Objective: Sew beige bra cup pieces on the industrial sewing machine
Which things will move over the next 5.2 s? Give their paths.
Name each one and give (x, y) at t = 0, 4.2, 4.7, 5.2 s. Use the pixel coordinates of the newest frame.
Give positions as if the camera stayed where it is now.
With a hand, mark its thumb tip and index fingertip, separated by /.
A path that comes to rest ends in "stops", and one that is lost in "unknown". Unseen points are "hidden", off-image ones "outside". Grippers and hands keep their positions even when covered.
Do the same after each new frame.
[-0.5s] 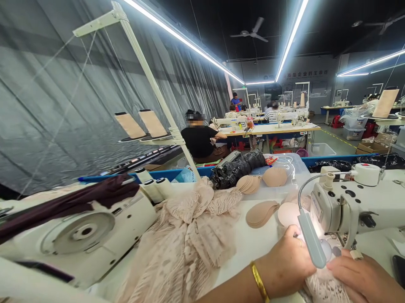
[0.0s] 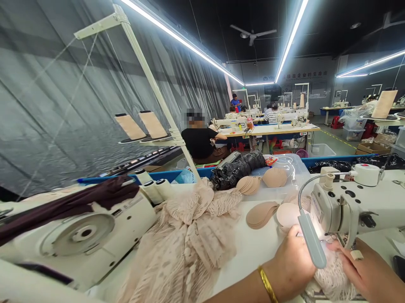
beige bra cup with lace: (289, 215) (289, 215) (284, 219) (286, 232)
left hand: (319, 253)/(325, 255) (316, 270)/(310, 266) (279, 228)/(286, 227) (318, 276)/(320, 272)
right hand: (342, 254)/(335, 261) (340, 268)/(324, 263) (336, 267)/(326, 262) (337, 265)/(326, 261)

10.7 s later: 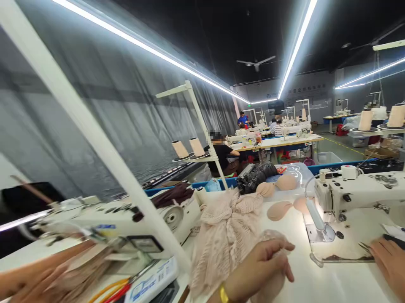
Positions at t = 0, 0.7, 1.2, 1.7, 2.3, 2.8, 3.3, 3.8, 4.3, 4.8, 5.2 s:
beige foam bra cup: (302, 205) (302, 205) (302, 205) (302, 205) (302, 205) (290, 204) (284, 219) (300, 274) (306, 243) (312, 239) (311, 238)
beige bra cup with lace: (269, 269) (249, 281) hidden hidden hidden hidden hidden hidden hidden hidden hidden
beige lace piece: hidden (299, 263) (306, 264) (305, 297) (296, 268) (296, 268) (296, 268) (296, 268) (286, 235) (290, 231) (291, 229)
left hand: (291, 257)/(294, 253) (259, 247)/(266, 236) (295, 249)/(296, 255) outside/(293, 281) (301, 216)/(299, 213) (294, 213)/(293, 208) (283, 212)/(286, 209) (309, 277)/(308, 256) (309, 265)/(307, 262) (313, 253)/(311, 256) (321, 253)/(312, 255)
right hand: (369, 254)/(367, 255) (357, 273)/(353, 266) (347, 277)/(341, 267) (311, 271)/(309, 266) (311, 242)/(315, 257) unknown

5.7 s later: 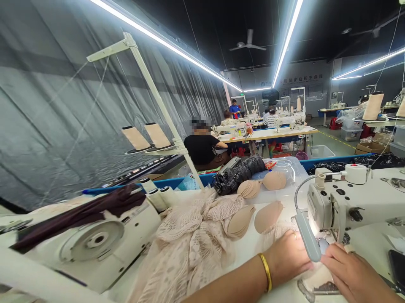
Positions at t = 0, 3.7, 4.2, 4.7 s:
beige foam bra cup: (310, 261) outside (317, 302) (316, 287)
beige lace piece: (282, 240) outside outside (316, 297)
left hand: (313, 269)/(309, 260) (301, 285)/(302, 270) (297, 265)/(299, 262) outside

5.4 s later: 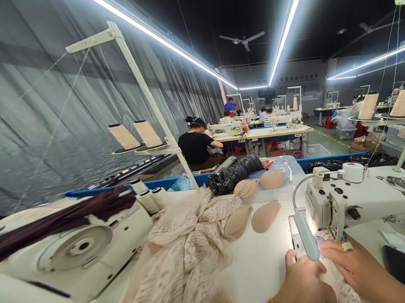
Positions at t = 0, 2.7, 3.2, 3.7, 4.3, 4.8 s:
beige foam bra cup: (328, 274) (312, 261) (314, 268) (318, 266) (313, 258) (313, 257)
beige lace piece: (339, 284) (318, 269) (330, 262) (326, 271) (322, 266) (324, 267)
left hand: outside/(324, 285) (321, 291)/(309, 261) (308, 299)/(310, 277) unknown
right hand: (337, 256)/(321, 254) (330, 261)/(326, 270) unknown

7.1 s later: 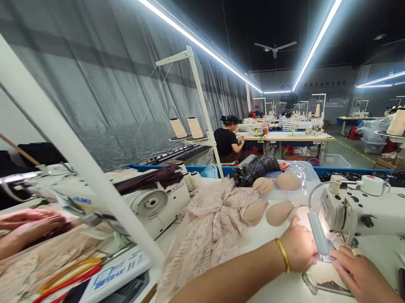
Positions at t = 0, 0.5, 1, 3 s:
beige lace cup piece: hidden hidden outside (281, 294)

